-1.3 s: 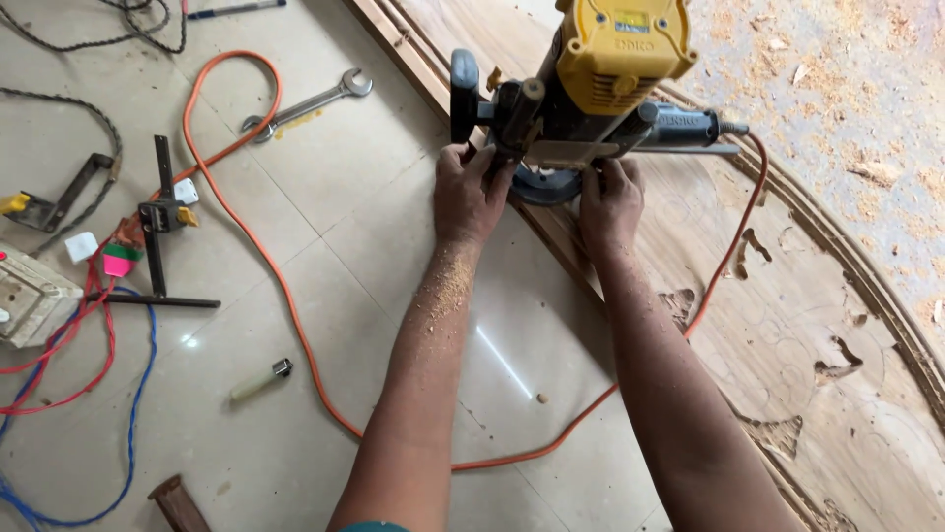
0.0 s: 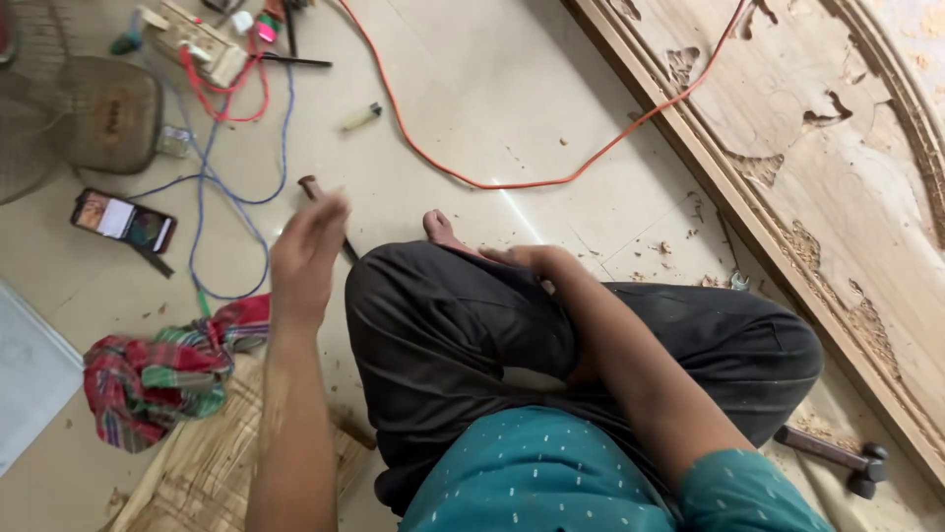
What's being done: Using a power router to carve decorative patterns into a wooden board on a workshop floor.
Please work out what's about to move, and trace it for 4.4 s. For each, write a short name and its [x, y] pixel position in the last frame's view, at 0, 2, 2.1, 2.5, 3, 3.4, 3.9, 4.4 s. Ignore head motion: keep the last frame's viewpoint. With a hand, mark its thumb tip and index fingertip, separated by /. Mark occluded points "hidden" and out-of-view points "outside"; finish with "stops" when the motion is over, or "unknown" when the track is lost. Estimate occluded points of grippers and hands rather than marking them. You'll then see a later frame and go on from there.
right hand: [483, 249]/[506, 281] [711, 265]/[686, 285] [763, 278]/[746, 288] outside outside outside outside outside

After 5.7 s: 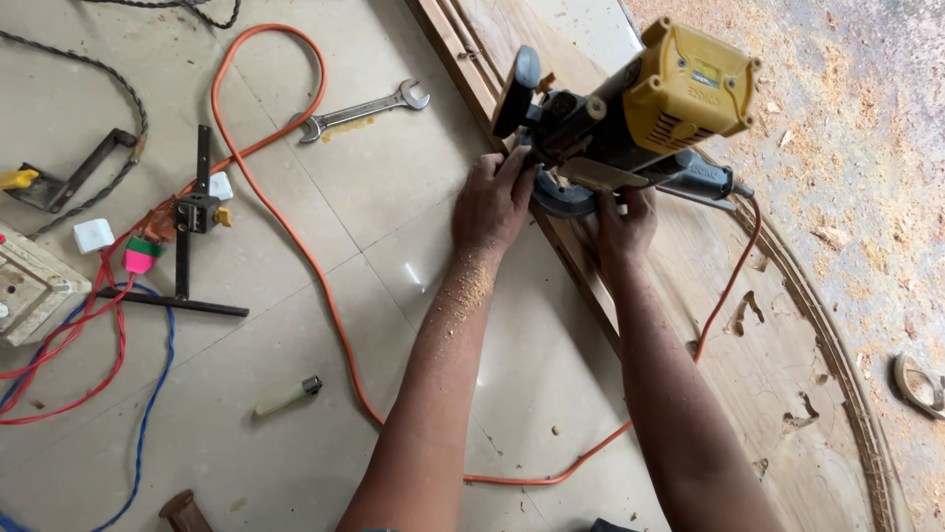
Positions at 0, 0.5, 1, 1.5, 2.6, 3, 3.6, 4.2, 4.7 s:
yellow and black power router: [638, 118] [630, 123] [637, 128] [653, 130] [635, 117] [642, 130] [648, 143] [649, 139] [659, 129]
left hand: [533, 169]/[522, 146] [528, 171]/[515, 146] [542, 177]/[531, 153] [556, 178]/[547, 152] [540, 171]/[520, 147] [550, 181]/[529, 173] [553, 195]/[534, 192] [545, 191]/[533, 189] [554, 186]/[543, 188]
right hand: [604, 190]/[610, 181] [672, 302]/[660, 287] outside unknown

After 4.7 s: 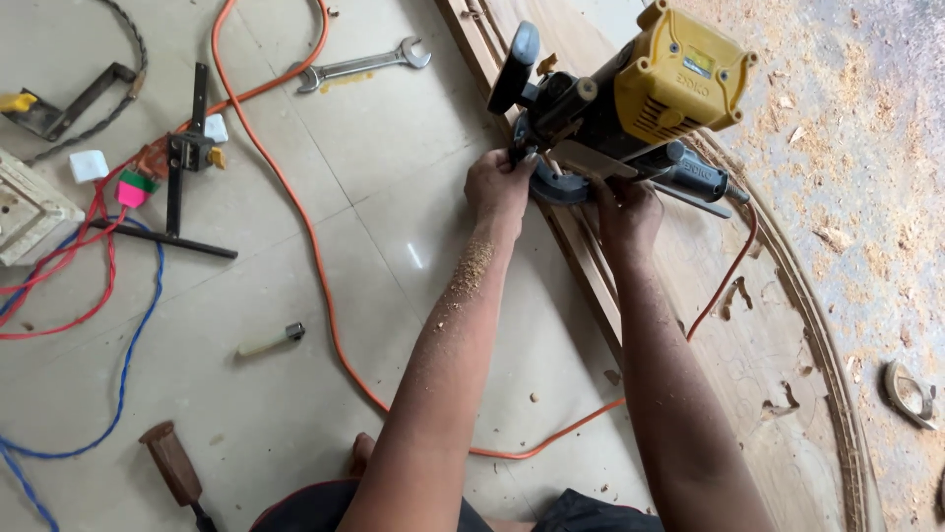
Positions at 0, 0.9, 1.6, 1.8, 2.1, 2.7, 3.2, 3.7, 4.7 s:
yellow and black power router: [635, 106] [666, 130] [677, 101] [678, 91] [687, 78] [691, 50] [698, 68] [707, 92] [714, 89]
left hand: [532, 159]/[522, 161] [566, 176]/[552, 176] [567, 154]/[555, 156] [566, 147]/[554, 148] [573, 135]/[561, 137] [585, 109]/[573, 109] [594, 127]/[583, 128] [604, 143]/[590, 149] [605, 140]/[594, 151]
right hand: [597, 182]/[608, 182] [630, 203]/[640, 201] [634, 178]/[643, 176] [633, 171]/[643, 171] [639, 158]/[649, 160] [651, 130]/[659, 129] [656, 146]/[666, 148] [665, 166]/[671, 167] [668, 163]/[673, 161]

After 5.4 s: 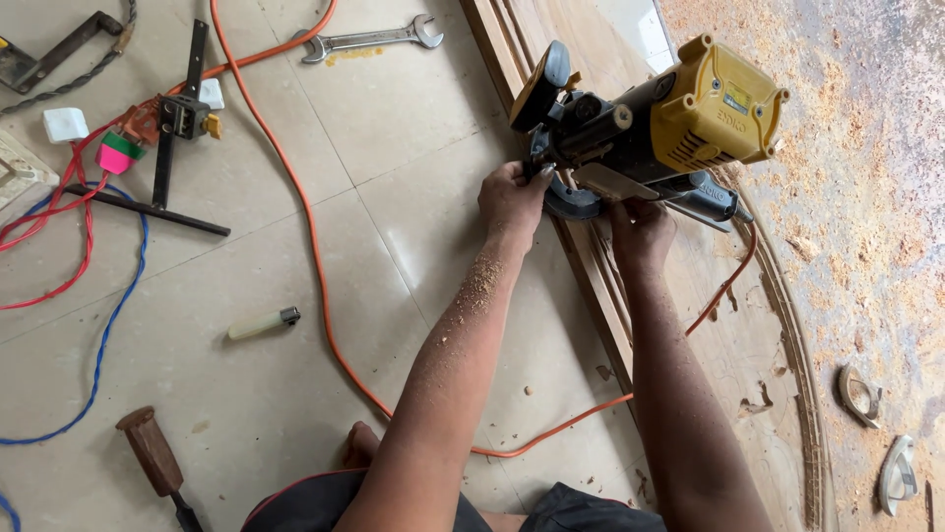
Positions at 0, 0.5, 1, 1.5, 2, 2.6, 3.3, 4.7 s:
yellow and black power router: [664, 130] [673, 124] [673, 116] [674, 107] [679, 102] [680, 97] [682, 89] [661, 124]
left hand: [550, 169]/[540, 177] [555, 164]/[544, 170] [556, 160]/[545, 165] [558, 152]/[546, 156] [560, 148]/[548, 148] [561, 144]/[551, 147] [560, 137]/[550, 140] [558, 169]/[545, 135]
right hand: [613, 199]/[620, 197] [617, 192]/[625, 191] [618, 186]/[626, 186] [620, 180]/[628, 181] [623, 176]/[631, 177] [623, 175]/[632, 179] [624, 169]/[631, 170] [620, 197]/[625, 197]

